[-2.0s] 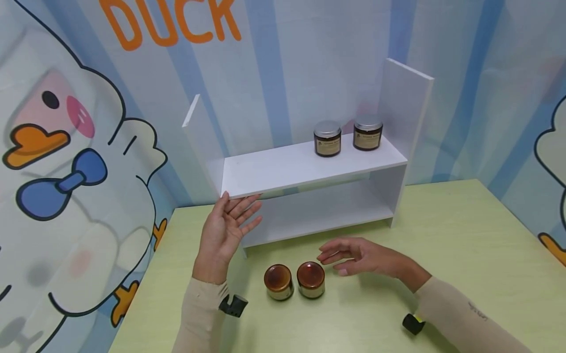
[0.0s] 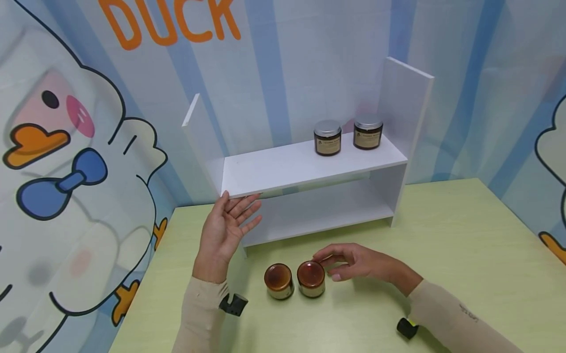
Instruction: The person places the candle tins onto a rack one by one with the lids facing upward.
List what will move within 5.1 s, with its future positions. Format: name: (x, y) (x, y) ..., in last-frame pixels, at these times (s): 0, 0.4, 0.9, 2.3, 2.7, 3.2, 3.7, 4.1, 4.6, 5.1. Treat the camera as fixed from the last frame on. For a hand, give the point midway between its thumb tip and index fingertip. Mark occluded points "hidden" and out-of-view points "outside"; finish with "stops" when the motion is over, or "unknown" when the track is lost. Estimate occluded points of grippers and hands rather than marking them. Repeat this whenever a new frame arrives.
right hand: (320, 260) (320, 261) (318, 258) (315, 262) (313, 264) (311, 266) (310, 266) stops

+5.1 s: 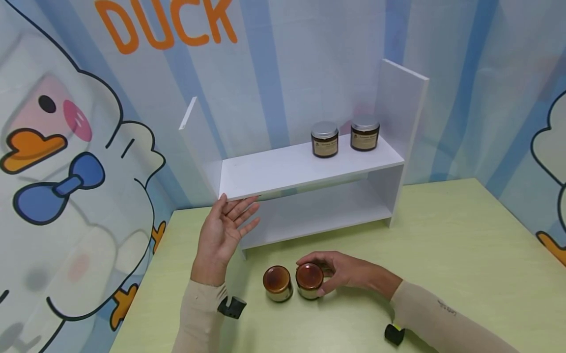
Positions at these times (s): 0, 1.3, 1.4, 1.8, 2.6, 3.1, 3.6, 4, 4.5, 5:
amber candle jar with black lid: (310, 280) (313, 280) (313, 280) (314, 280) (318, 279) (321, 280) stops
right hand: (304, 269) (308, 270) (309, 270) (312, 268) (318, 266) stops

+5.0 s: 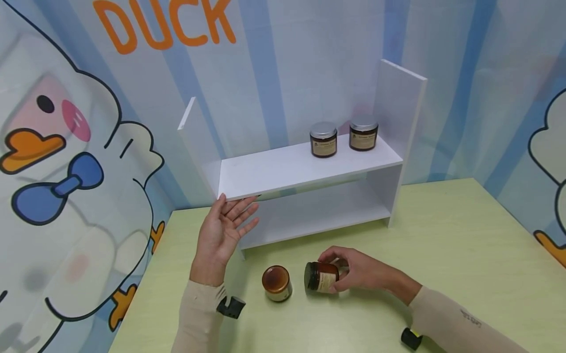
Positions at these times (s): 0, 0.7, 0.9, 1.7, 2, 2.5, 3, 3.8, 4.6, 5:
amber candle jar with black lid: (322, 277) (327, 274) (329, 273) (329, 271) (329, 272) (329, 271) (328, 272) (328, 271) (328, 270) (329, 266)
right hand: (320, 267) (322, 265) (323, 265) (322, 261) (323, 263) (323, 262) (322, 260) stops

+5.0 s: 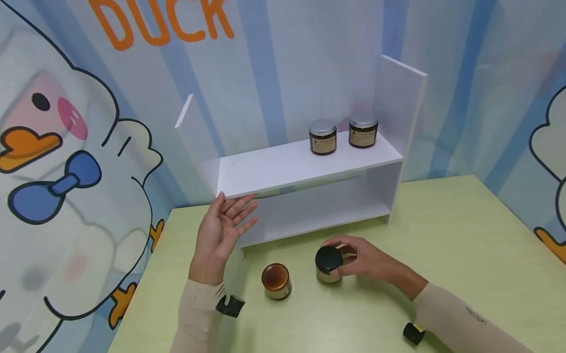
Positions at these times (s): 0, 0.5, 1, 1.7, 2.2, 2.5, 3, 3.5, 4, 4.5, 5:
amber candle jar with black lid: (329, 264) (329, 264) (329, 262) (331, 253) (330, 247) (329, 243) (328, 232) (323, 220) (320, 205) (312, 192) (309, 178)
right hand: (323, 254) (323, 254) (324, 252) (326, 243) (325, 239) (323, 233) (323, 223) (319, 212) (316, 199) (309, 186) (305, 174)

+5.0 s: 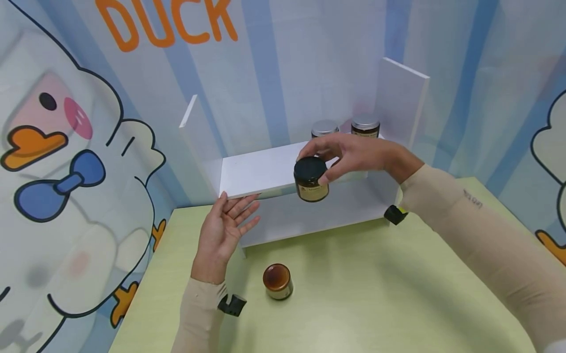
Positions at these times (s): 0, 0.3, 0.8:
amber candle jar with black lid: (311, 178) (309, 172) (305, 161)
right hand: (307, 174) (305, 167) (300, 158)

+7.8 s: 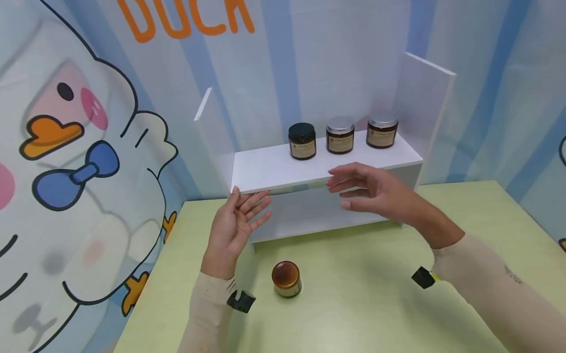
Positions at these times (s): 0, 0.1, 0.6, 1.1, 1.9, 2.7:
right hand: (331, 188) (332, 195) (333, 217) (333, 232) (328, 239) (325, 247)

